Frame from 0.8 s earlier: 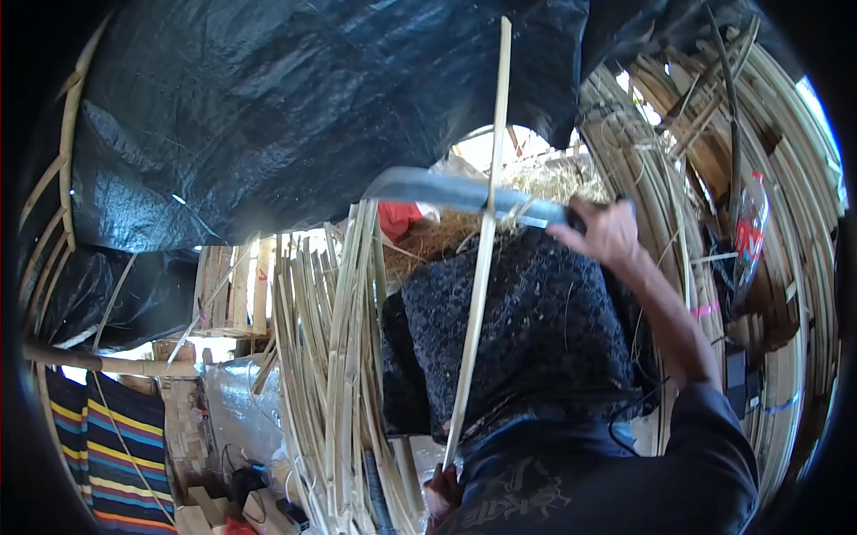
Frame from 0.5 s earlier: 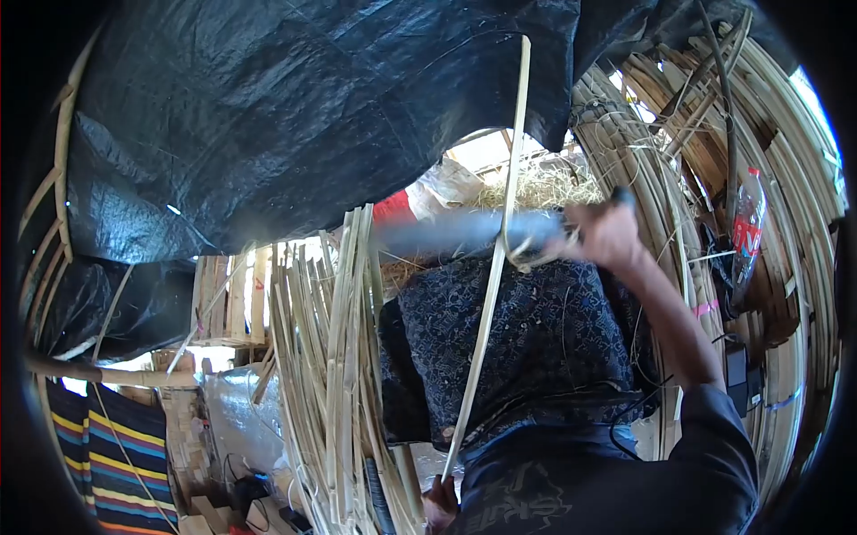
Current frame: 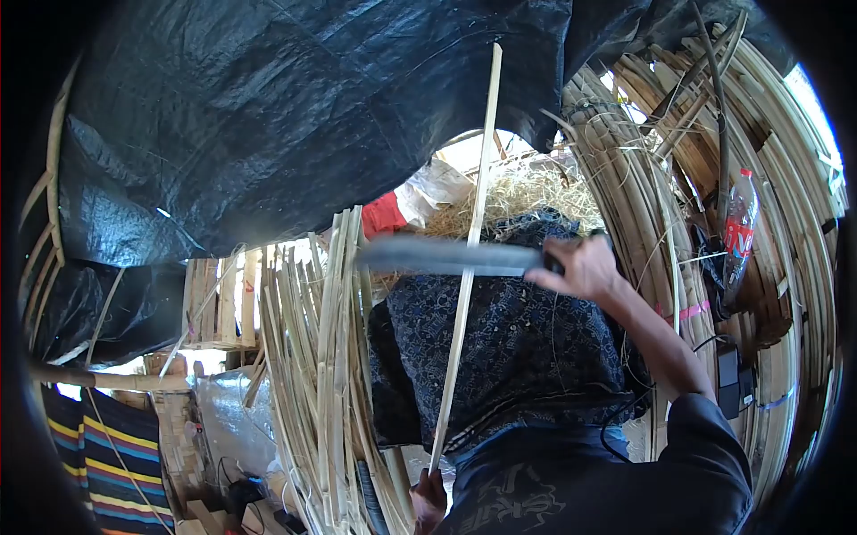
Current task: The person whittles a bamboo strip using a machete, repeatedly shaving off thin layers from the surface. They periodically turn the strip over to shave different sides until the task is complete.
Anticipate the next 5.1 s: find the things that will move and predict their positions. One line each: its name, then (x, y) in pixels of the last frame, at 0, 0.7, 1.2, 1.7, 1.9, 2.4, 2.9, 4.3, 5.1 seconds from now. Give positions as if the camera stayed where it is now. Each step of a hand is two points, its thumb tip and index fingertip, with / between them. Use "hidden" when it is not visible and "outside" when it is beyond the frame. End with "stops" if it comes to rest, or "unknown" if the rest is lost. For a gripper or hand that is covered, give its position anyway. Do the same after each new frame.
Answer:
long pale bamboo strip: (470, 261) (461, 258) (457, 251) (464, 279) (513, 275) (500, 264) (519, 270) (485, 340) (472, 365)
machete with black handle: (479, 259) (478, 265) (476, 332) (521, 191) (555, 138) (517, 219) (602, 115) (471, 215) (473, 254)
left hand: (437, 472)/(436, 478) (440, 477)/(441, 483) (439, 462)/(438, 467) (437, 480)/(435, 481) (445, 484)/(442, 488) (439, 494)/(435, 494) (447, 486)/(444, 483) (488, 372)/(488, 357) (472, 382)/(480, 376)
right hand: (529, 280)/(557, 259) (531, 269)/(557, 246) (510, 336)/(541, 301) (546, 220)/(572, 218) (577, 175)/(597, 184) (573, 219)/(592, 206) (605, 153)/(596, 182) (527, 255)/(566, 238) (526, 298)/(542, 296)

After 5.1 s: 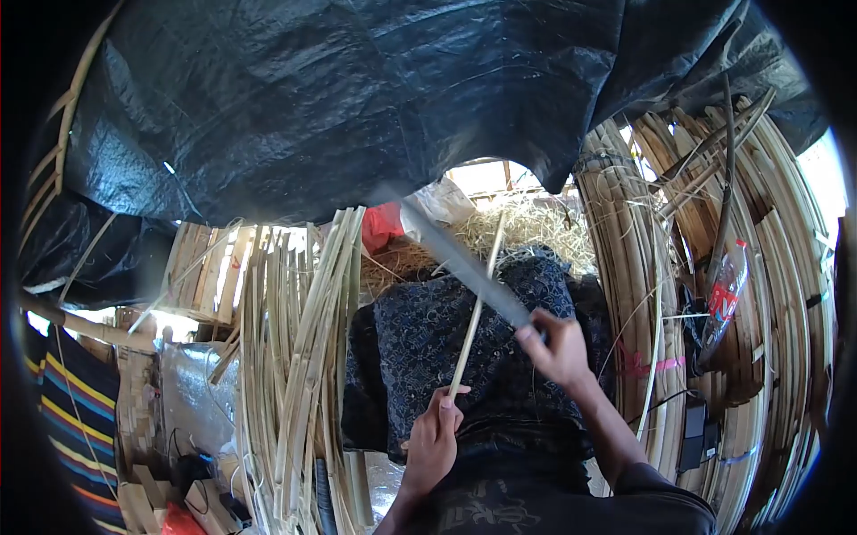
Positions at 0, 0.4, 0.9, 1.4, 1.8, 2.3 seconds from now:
long pale bamboo strip: (457, 383) (460, 400) (455, 401) (452, 395) (438, 394) (428, 405)
machete with black handle: (475, 277) (455, 269) (544, 207) (446, 280) (419, 314) (505, 224)
left hand: (454, 399)/(461, 394) (457, 411)/(463, 417) (447, 414)/(462, 422) (443, 400)/(470, 401) (432, 395)/(453, 404) (422, 416)/(440, 435)
right hand: (520, 327)/(532, 327) (498, 330)/(523, 318) (549, 258)/(545, 284) (491, 356)/(496, 354) (470, 378)/(488, 363) (525, 277)/(536, 284)

